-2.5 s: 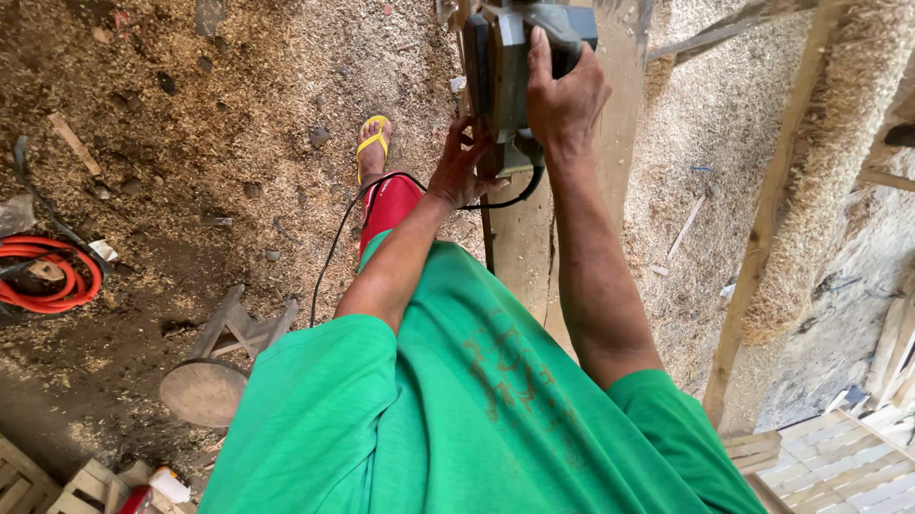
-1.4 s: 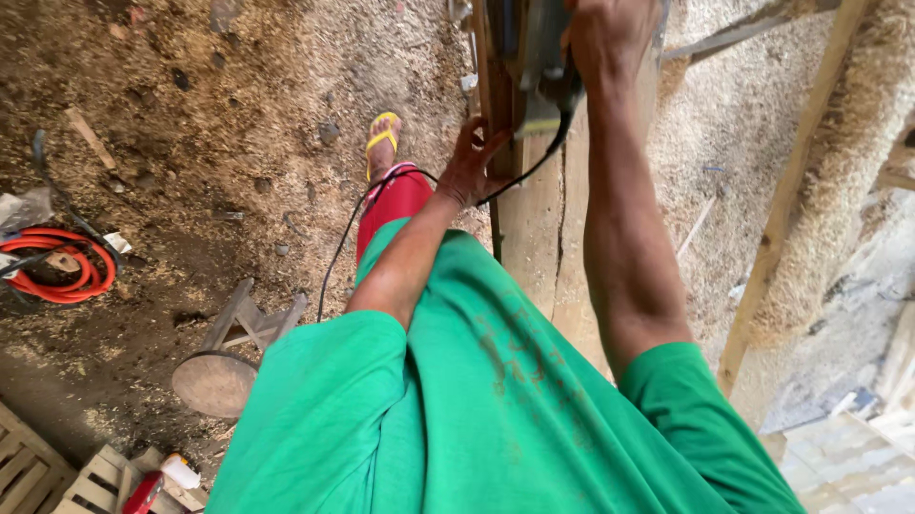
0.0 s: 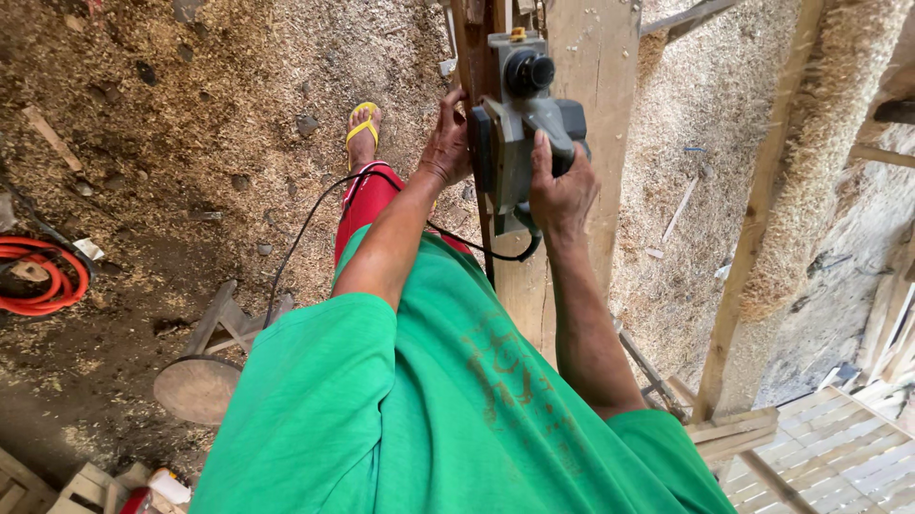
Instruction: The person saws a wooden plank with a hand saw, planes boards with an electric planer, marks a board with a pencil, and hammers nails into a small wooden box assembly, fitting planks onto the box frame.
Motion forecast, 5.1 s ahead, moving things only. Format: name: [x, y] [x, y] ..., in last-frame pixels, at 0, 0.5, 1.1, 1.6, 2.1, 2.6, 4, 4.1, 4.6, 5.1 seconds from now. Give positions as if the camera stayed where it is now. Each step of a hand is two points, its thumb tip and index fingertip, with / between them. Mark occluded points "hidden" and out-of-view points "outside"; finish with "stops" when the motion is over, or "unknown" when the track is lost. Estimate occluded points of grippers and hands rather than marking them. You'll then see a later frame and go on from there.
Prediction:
gray electric planer: [523, 131] [520, 36] [550, 28] [576, 21] [585, 133] [605, 181] [605, 181] [605, 181] [605, 181] [585, 120]
short pale wooden plank: [497, 20] [502, 145] [504, 122] [500, 51] [500, 29] outside [517, 61] [519, 73] [495, 69] [484, 59]
left hand: [488, 146]/[497, 95] [500, 159]/[496, 94] [507, 158]/[502, 91] [511, 155]/[495, 88] [505, 105]/[492, 103] [565, 18]/[546, 25] [518, 122]/[510, 109] [511, 140]/[506, 124] [505, 169]/[489, 164] [497, 155]/[481, 154]
right hand: [541, 136]/[547, 146] [556, 13]/[552, 41] unknown

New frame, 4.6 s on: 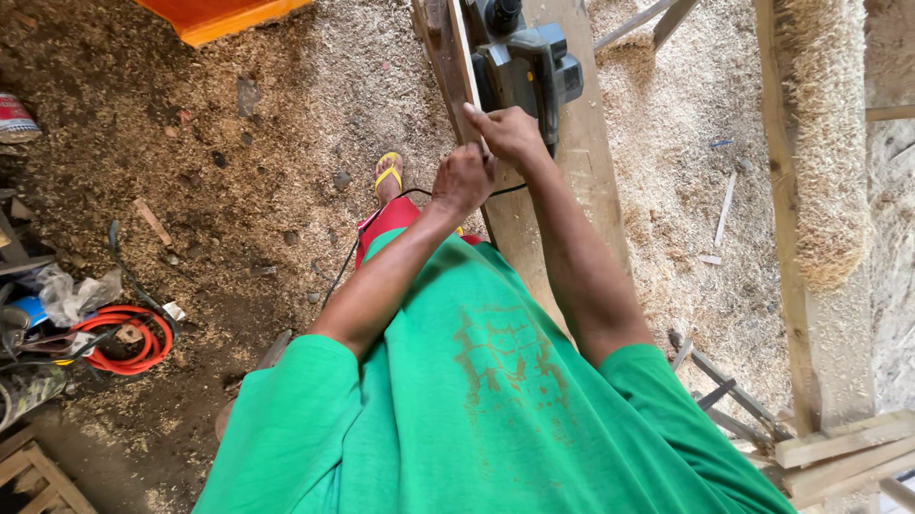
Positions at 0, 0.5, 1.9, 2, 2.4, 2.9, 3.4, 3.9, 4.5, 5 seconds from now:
gray electric planer: [523, 71] [511, 45] [508, 153] [505, 146] [490, 101] [478, 55] [501, 149] [482, 79] [466, 18] outside
short pale wooden plank: [465, 64] [462, 70] [476, 80] [472, 77] [469, 54] [471, 63] [472, 72] [463, 35] [478, 92] [489, 135]
left hand: [494, 153]/[479, 152] [490, 150]/[476, 152] [473, 157]/[470, 86] [471, 153]/[471, 88] [473, 137]/[475, 102] [481, 147]/[479, 112] [471, 156]/[472, 95] [475, 146]/[474, 114] [486, 162]/[473, 112] [497, 157]/[474, 101]
right hand: [473, 102]/[488, 133] [520, 85]/[535, 85] [516, 190]/[526, 200] [514, 183]/[523, 191] [505, 137]/[511, 154] [501, 85]/[504, 114] [517, 186]/[520, 200] [508, 104]/[511, 133] [491, 8]/[493, 47] outside

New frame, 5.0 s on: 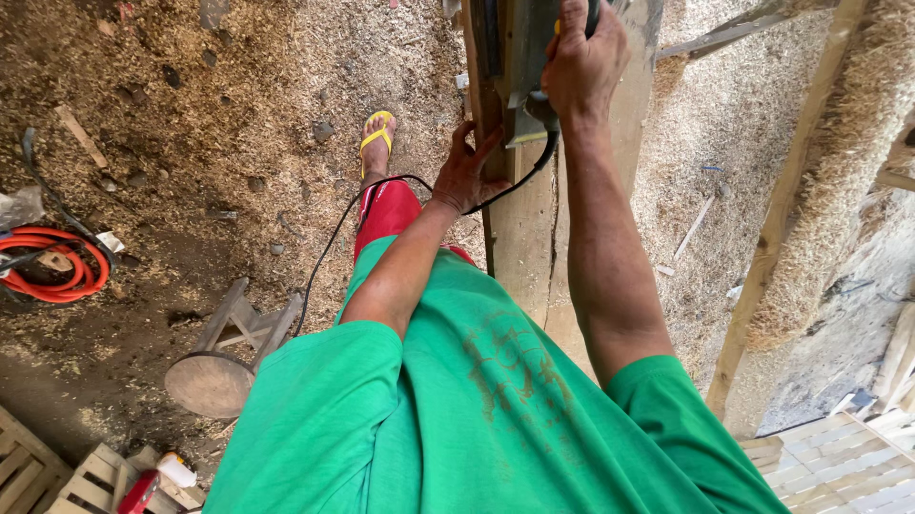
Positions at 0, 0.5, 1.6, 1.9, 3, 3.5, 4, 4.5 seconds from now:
gray electric planer: [526, 43] [537, 13] [586, 111] stops
short pale wooden plank: [509, 163] [514, 132] [517, 45] [520, 63] [535, 106] [546, 122] [595, 248] [541, 421]
left hand: [511, 185]/[503, 124] [510, 184]/[504, 120] [526, 121]/[512, 120] [539, 147]/[516, 138] [534, 150]/[537, 129] [518, 206]/[529, 193] [599, 253]/[596, 226] [542, 417]/[547, 395]
right hand: outside/[564, 28] outside [572, 101]/[553, 100] [528, 97]/[517, 130] [561, 127]/[532, 124] [548, 151]/[529, 152] [564, 343]/[550, 320] [478, 477]/[481, 452]

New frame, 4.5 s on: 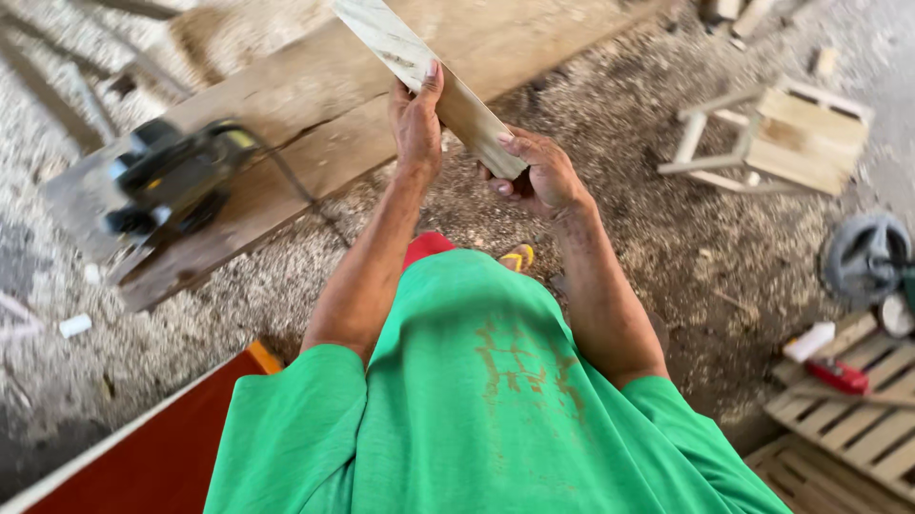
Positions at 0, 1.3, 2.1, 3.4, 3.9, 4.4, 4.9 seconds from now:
short pale wooden plank: [426, 74] [852, 112] [832, 115] [814, 122] [822, 116] [815, 104] [815, 104]
left hand: [432, 67]/[427, 57] [883, 97]/[882, 101] [879, 98]/[895, 92] [841, 109]/[846, 100] [862, 104]/[871, 80] outside outside
right hand: [507, 136]/[484, 139] [871, 182]/[865, 175] [914, 129]/outside [895, 112]/[902, 109] [899, 106]/outside outside outside

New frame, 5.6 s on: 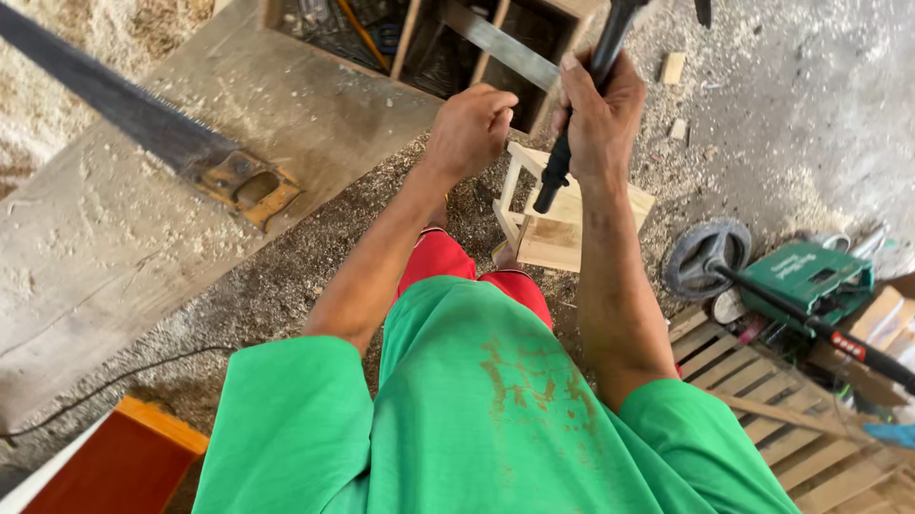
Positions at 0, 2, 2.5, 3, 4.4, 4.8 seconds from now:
black claw hammer: [598, 71] [623, 178] [608, 193] [589, 179] [600, 184] [625, 204]
left hand: [506, 112]/[513, 100] [523, 30]/[524, 34] [531, 40]/[530, 45] [517, 32]/[520, 45] unknown
right hand: [571, 63]/[574, 66] [589, 185]/[590, 184] [575, 198]/[577, 198] [558, 185]/[560, 183] [570, 169]/[570, 174] [593, 193]/[592, 197]

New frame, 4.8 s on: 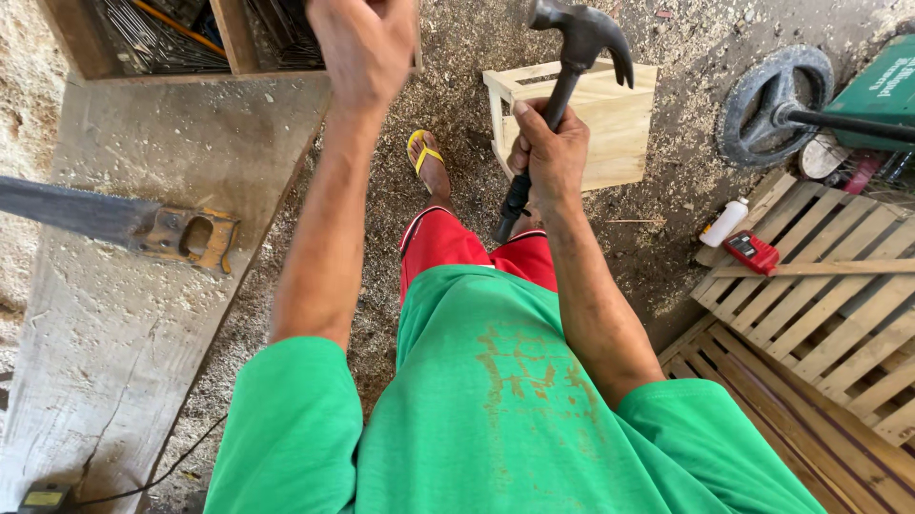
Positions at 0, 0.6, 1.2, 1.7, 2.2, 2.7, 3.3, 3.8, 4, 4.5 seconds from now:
black claw hammer: [555, 107] [690, 174] [685, 153] [676, 120] [708, 105] [713, 106] [703, 108] [687, 103] [717, 111] [694, 103]
small nail: hidden [655, 169] [654, 152] [643, 71] stops
left hand: outside/[409, 6] [619, 161]/[626, 152] [650, 146]/[651, 141] [639, 71]/[644, 67] [638, 69]/[642, 70] [642, 71]/[647, 70] [642, 67]/[646, 69] stops
right hand: [522, 107]/[526, 112] [661, 177]/[661, 179] [664, 154]/[661, 156] [660, 129]/[660, 128] [689, 114]/[698, 120] [700, 115]/[708, 122] [693, 116]/[705, 126] [684, 115]/[696, 120] [705, 120]/[712, 125] [685, 116]/[696, 121]

